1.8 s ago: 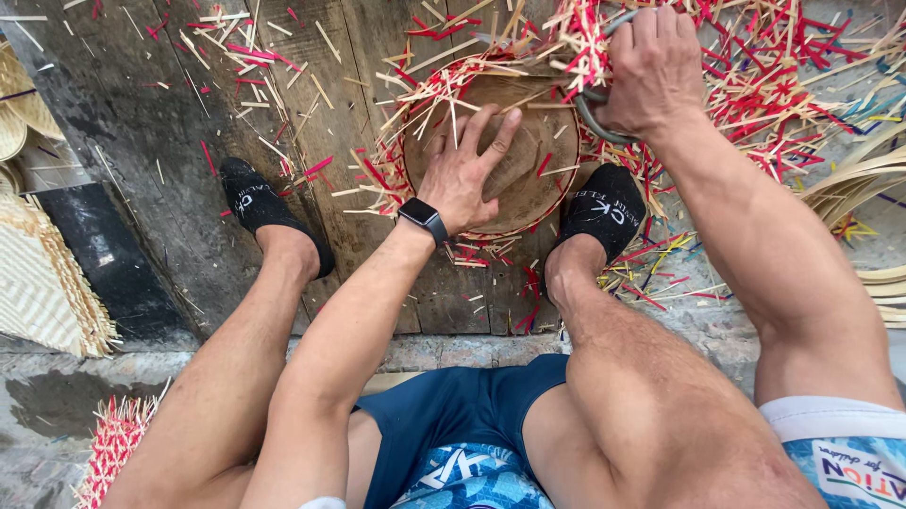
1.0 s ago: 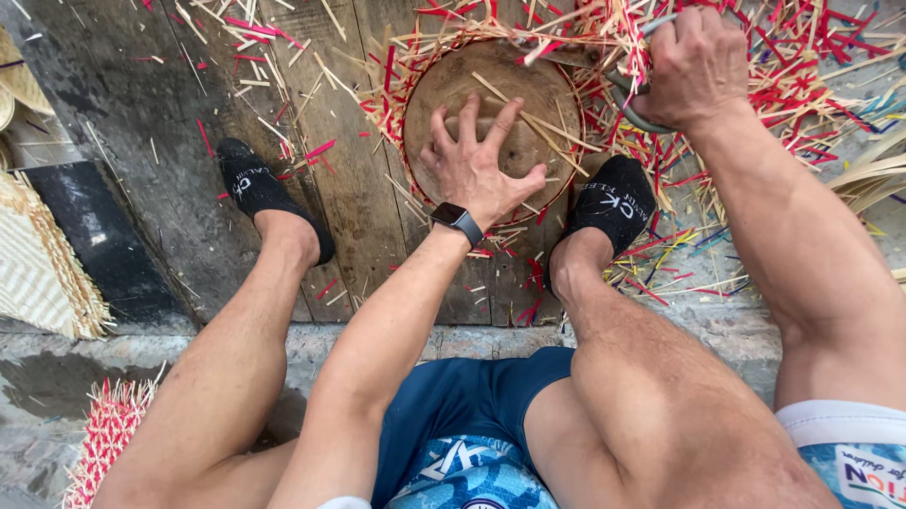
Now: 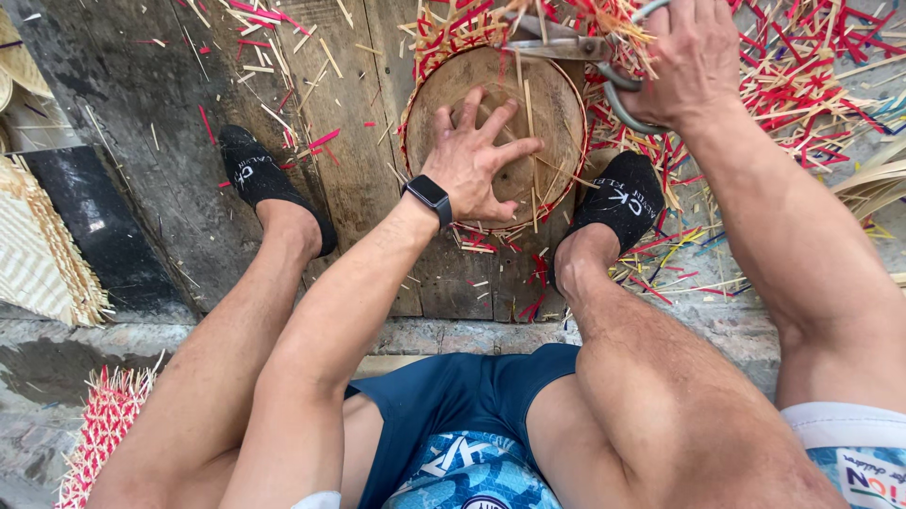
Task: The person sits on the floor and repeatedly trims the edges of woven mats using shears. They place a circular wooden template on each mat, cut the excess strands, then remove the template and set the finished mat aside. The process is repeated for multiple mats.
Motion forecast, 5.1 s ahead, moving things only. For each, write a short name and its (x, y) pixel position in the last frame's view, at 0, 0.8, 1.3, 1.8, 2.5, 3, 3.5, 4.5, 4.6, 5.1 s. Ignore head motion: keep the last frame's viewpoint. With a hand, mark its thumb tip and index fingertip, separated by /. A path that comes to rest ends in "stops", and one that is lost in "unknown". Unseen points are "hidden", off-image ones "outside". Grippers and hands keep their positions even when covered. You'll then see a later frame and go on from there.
large metal shears: (595, 51) (599, 63) (599, 75) (581, 70) (562, 60) (574, 72) (636, 59) (773, 32) stops
round wooden template with handle: (494, 136) (489, 136) (491, 140) (484, 137) (481, 135) (489, 145) (491, 147) (491, 150) (491, 148) (504, 88)
round red woven mat with rim: (494, 136) (489, 136) (491, 140) (484, 137) (481, 135) (489, 145) (491, 148) (492, 152) (492, 150) (504, 91)
left hand: (506, 210)/(537, 145) (519, 182)/(517, 105) (508, 200)/(533, 131) (511, 172)/(478, 88) (493, 180)/(497, 90) (488, 197)/(542, 125) (489, 68)/(468, 34) (415, 130)/(406, 125) (421, 133)/(411, 123) (442, 154)/(451, 149)
right hand: (615, 80)/(664, 29) (615, 74)/(648, 38) (617, 85)/(643, 44) (601, 76)/(624, 33) (602, 80)/(612, 48) (605, 96)/(630, 67) unknown

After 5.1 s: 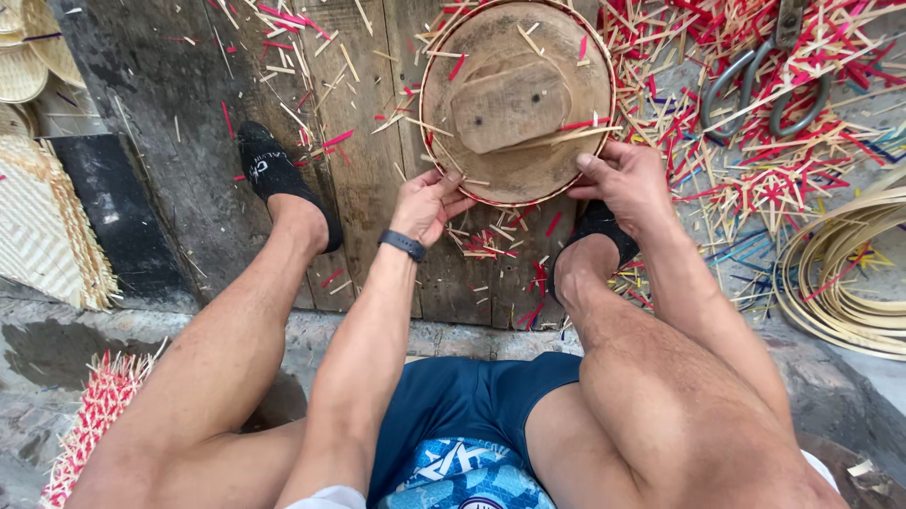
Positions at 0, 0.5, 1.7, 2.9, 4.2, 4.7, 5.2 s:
round wooden template with handle: (517, 102) (509, 98) (693, 121) (459, 118) stops
round red woven mat with rim: (517, 105) (510, 109) (428, 104) hidden hidden hidden outside
stack of red and cream woven mats: (99, 413) (99, 413) (99, 413) (99, 413) (69, 480) (15, 354) (129, 173)
left hand: (453, 162)/(462, 157) (453, 157)/(452, 143) (371, 135)/(388, 140) (56, 442)/(9, 469) (109, 479)/(107, 470) (53, 332)/(75, 306) (211, 181)/(159, 172)
right hand: (580, 157)/(573, 149) (577, 147)/(623, 103) (738, 180)/(741, 112) (620, 92)/(570, 75) (570, 127)/(562, 124) (600, 135)/(587, 135) (607, 152)/(602, 153)

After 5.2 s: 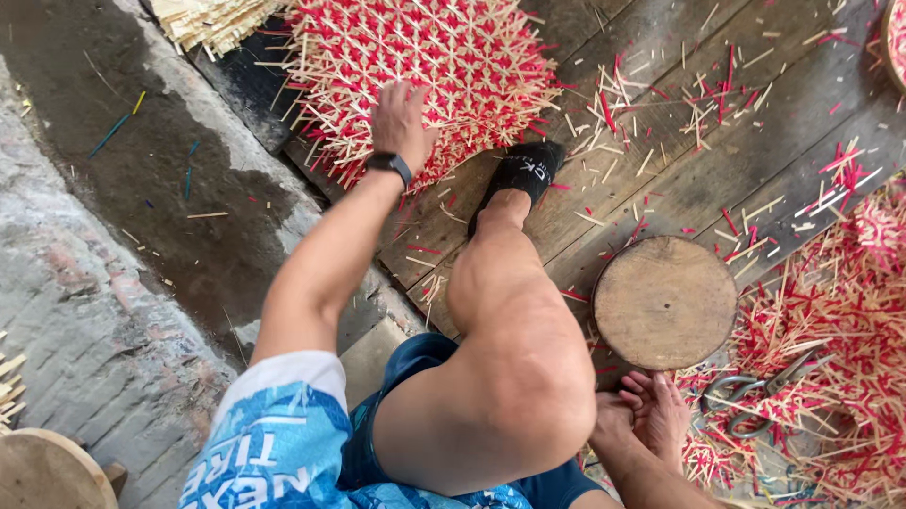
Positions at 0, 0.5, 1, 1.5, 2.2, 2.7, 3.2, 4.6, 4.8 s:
stack of red and cream woven mats: (418, 68) (420, 90) stops
square red and cream woven mat: (418, 64) (409, 72) (522, 180) (632, 284) (623, 289) (614, 271) (618, 269) (730, 364) (730, 364)
left hand: (439, 130)/(426, 88) (414, 126)/(403, 119) unknown
right hand: (660, 375)/(650, 371) (644, 365)/(627, 364) (668, 377)/(644, 366) (680, 362)/(681, 357) (661, 366)/(665, 366) outside outside (831, 446)/(865, 445) (815, 417)/(839, 414)

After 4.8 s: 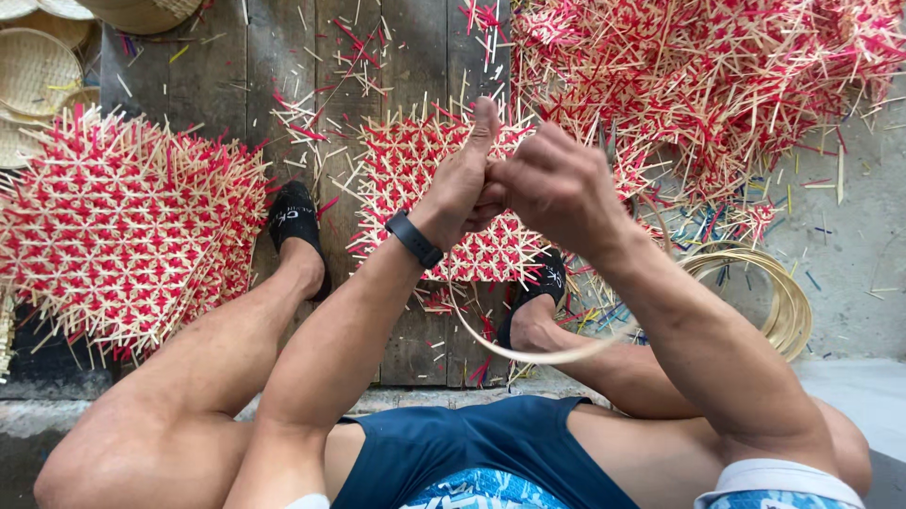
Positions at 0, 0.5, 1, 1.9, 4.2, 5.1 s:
square red and cream woven mat: (450, 198) (450, 198) (450, 198) (450, 198) (441, 131) (503, 133)
thin bamboo hoop: (555, 262) (491, 173) (460, 156) (453, 208) (451, 194) (492, 140)
left hand: (479, 106)/(481, 184) (389, 100)/(398, 130) (356, 132)/(370, 137) (388, 204)/(382, 194) (453, 121)/(446, 132) (465, 173)/(456, 137)
right hand: (503, 175)/(500, 161) (602, 109)/(593, 153) (548, 151)/(552, 148) (515, 202)/(518, 192) (461, 130)/(474, 138) (734, 146)/(736, 156)

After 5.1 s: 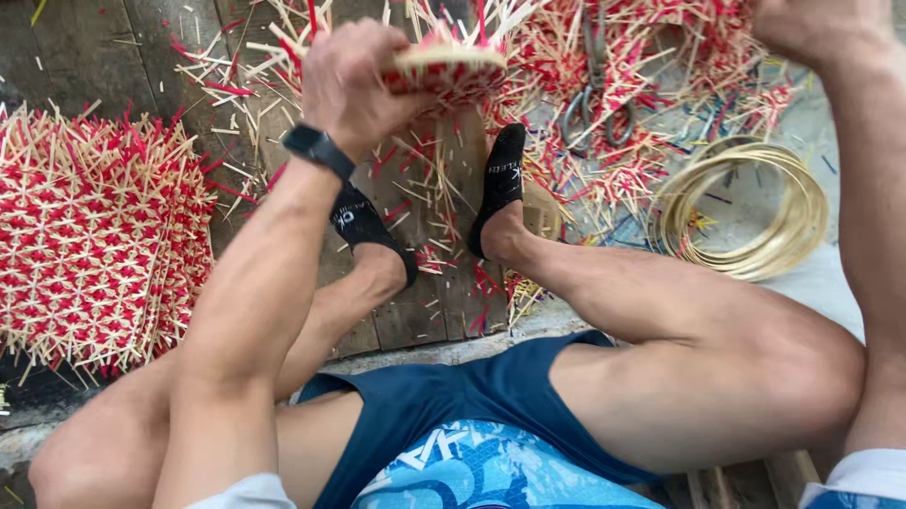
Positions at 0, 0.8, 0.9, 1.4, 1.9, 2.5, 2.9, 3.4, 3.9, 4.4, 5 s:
large metal shears: (596, 85) (594, 110) (609, 120) (664, 221) (683, 13) (596, 90) (617, 88) (523, 144) (512, 107) (519, 100) (514, 99)
round wooden template with handle: (446, 59) (403, 150) (403, 150) (407, 153) (407, 146) (406, 146) (407, 141) (432, 125) (432, 128) (434, 135) (435, 149)
square red and cream woven mat: (442, 68) (398, 151) (397, 149) (400, 153) (402, 148) (401, 148) (403, 143) (431, 127) (429, 130) (433, 136) (434, 150)
heap of red and cream offcuts: (623, 49) (623, 49) (623, 49) (623, 49) outside hidden hidden hidden hidden hidden hidden
left hand: (421, 107)/(400, 61) (440, 176)/(399, 129) (437, 176)/(400, 131) (440, 177)/(403, 132) (446, 173)/(405, 125) (448, 176)/(403, 124) (452, 168)/(405, 116) (485, 135)/(431, 99) (479, 143)/(434, 102) (472, 170)/(451, 115) (456, 201)/(459, 146)
right hand: (754, 8)/(756, 20) (589, 154)/(610, 131) (607, 163)/(618, 149) (680, 227)/(685, 215) (663, 46)/(672, 50) (586, 90)/(591, 83) (598, 142)/(598, 129) (527, 175)/(553, 166) (526, 132)/(551, 111) (525, 104)/(558, 103) (531, 114)/(557, 92)

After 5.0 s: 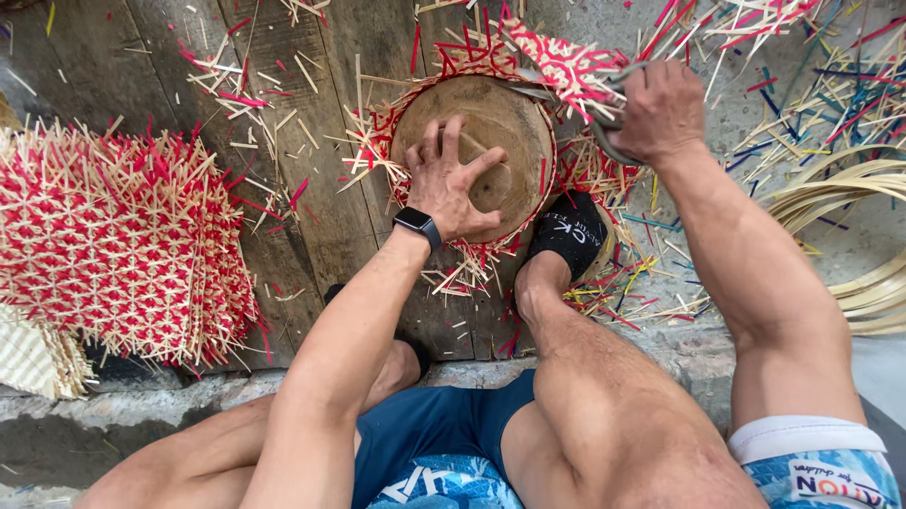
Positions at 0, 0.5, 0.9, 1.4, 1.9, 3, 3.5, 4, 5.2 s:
large metal shears: (573, 96) (560, 101) (555, 104) (543, 104) (543, 101) (547, 106) (603, 154) (574, 131) (565, 120)
round wooden template with handle: (471, 158) (472, 153) (468, 160) (471, 167) (469, 165) (460, 173) (465, 170) (465, 169) (453, 169)
square red and cream woven mat: (471, 156) (472, 150) (468, 157) (471, 167) (469, 165) (460, 173) (465, 170) (465, 169) (453, 169)
left hand: (492, 218)/(499, 156) (510, 177)/(448, 110) (493, 195)/(476, 116) (476, 213)/(508, 139) (482, 206)/(474, 125) (466, 216)/(493, 142) (514, 186)/(406, 141) (517, 185)/(424, 137) (481, 216)/(476, 133)
right hand: (596, 110)/(634, 82) (578, 113)/(620, 85) (582, 114)/(619, 88) (583, 114)/(612, 91) (579, 131)/(609, 86) (588, 119)/(603, 101) (615, 180)/(656, 151) (590, 147)/(630, 131) (570, 123)/(600, 92)

